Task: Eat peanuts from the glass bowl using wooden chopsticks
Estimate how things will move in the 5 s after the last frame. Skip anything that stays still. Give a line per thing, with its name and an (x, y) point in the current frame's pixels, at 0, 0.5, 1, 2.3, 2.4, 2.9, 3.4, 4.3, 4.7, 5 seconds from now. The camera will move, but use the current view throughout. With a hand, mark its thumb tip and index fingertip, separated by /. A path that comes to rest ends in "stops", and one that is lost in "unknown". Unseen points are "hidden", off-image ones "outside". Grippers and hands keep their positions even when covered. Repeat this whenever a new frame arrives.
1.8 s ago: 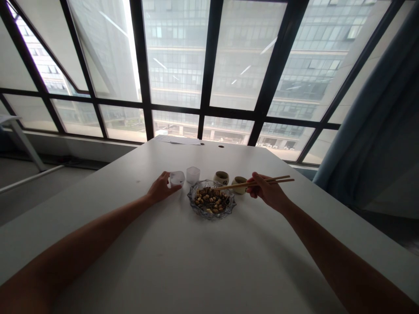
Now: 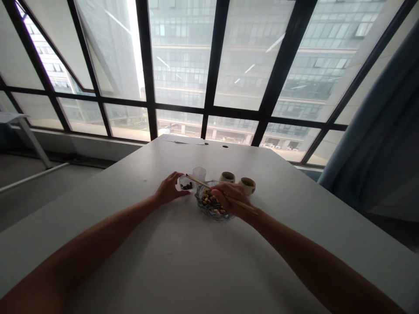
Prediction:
pair of wooden chopsticks: (219, 193) (247, 192) (256, 193) (254, 190) (250, 195) (258, 194) (256, 194) (255, 193) (262, 185) (263, 185)
right hand: (211, 192)/(210, 195) (238, 185)/(235, 193) (248, 178)/(249, 196) (243, 183)/(249, 196) (239, 189)/(247, 200) (246, 186)/(253, 200) (243, 191)/(251, 203) (246, 186)/(250, 198) (256, 172)/(255, 186) (256, 173)/(255, 186)

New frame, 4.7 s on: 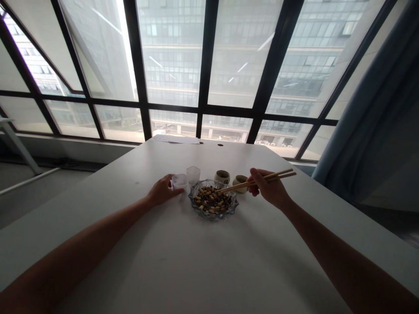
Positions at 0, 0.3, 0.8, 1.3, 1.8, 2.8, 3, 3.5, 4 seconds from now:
left hand: (183, 190)/(177, 179) (183, 189)/(176, 179) (183, 189)/(176, 179) (178, 183)/(167, 171) (196, 175)/(190, 161) (228, 184)/(223, 165) (226, 181)/(226, 161) (230, 184)/(225, 165) (212, 173)/(208, 165)
right hand: (249, 169)/(248, 183) (249, 169)/(248, 183) (248, 170)/(248, 184) (249, 170)/(248, 184) (250, 172)/(249, 184) (252, 175)/(259, 187) (251, 177)/(260, 188) (256, 170)/(256, 181) (246, 174)/(248, 193)

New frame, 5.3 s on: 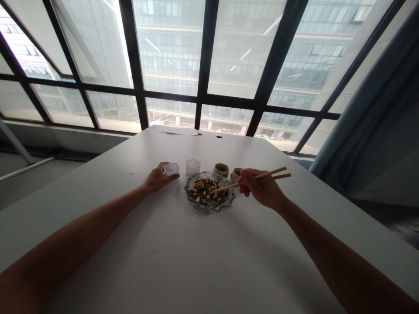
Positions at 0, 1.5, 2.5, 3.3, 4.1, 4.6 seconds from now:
right hand: (240, 171)/(239, 185) (240, 175)/(241, 189) (236, 179)/(240, 193) (232, 183)/(241, 196) (231, 186)/(242, 199) (234, 182)/(243, 195)

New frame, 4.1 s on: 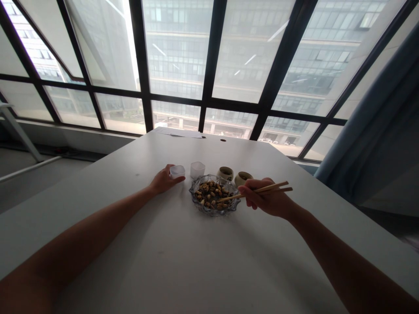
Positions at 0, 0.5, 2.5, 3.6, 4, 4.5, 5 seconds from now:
pair of wooden chopsticks: (254, 193) (256, 190) (260, 191) (254, 181) (254, 179) (255, 185) (260, 178)
translucent plastic cup with dark pieces: (177, 172) (177, 172) (181, 177) stops
left hand: (184, 178)/(175, 167) (184, 178)/(175, 167) (186, 185)/(182, 168) stops
right hand: (237, 190)/(248, 203) (240, 186)/(249, 199) (243, 186)/(247, 196) (244, 167)/(246, 185) (245, 168)/(244, 182) (241, 176)/(247, 191) (250, 165)/(253, 183)

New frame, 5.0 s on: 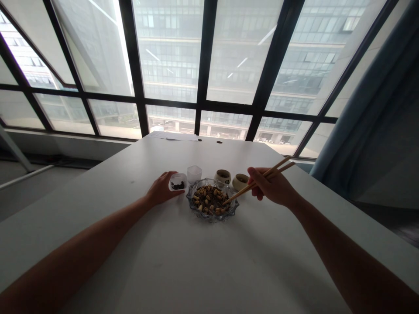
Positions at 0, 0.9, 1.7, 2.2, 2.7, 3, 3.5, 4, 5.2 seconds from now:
pair of wooden chopsticks: (258, 181) (258, 182) (258, 178) (201, 189) (238, 188) (251, 189) (259, 182) (255, 180) (248, 183)
right hand: (246, 168)/(251, 186) (247, 168)/(252, 185) (248, 165)/(249, 181) (192, 189)/(194, 192) (232, 174)/(228, 190) (243, 171)/(245, 191) (253, 165)/(251, 184) (245, 171)/(240, 182) (242, 171)/(240, 185)

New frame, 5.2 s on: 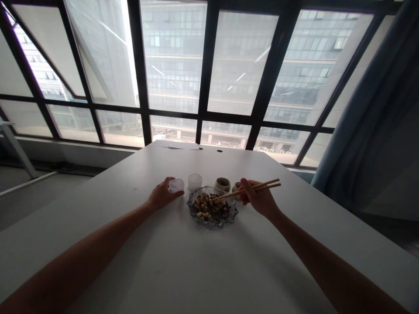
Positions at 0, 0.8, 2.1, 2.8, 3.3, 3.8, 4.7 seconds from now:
pair of wooden chopsticks: (246, 191) (251, 186) (265, 180) (262, 179) (286, 178) (288, 180) (243, 195)
translucent plastic cup: (195, 181) (195, 181) (199, 173) (198, 179) (195, 182) stops
small beige ceramic cup: (238, 189) (238, 189) (238, 189) (238, 189) (243, 191) (246, 192) (237, 191)
left hand: (183, 191)/(175, 179) (182, 191)/(174, 180) (201, 181)/(204, 164) (204, 182)/(199, 166) (244, 195)/(240, 176) (243, 204)/(248, 179) (180, 176)/(174, 169)
right hand: (239, 179)/(238, 192) (254, 169)/(250, 184) (263, 165)/(258, 178) (259, 166)/(251, 178) (281, 164)/(276, 178) (277, 167)/(274, 181) (234, 183)/(236, 199)

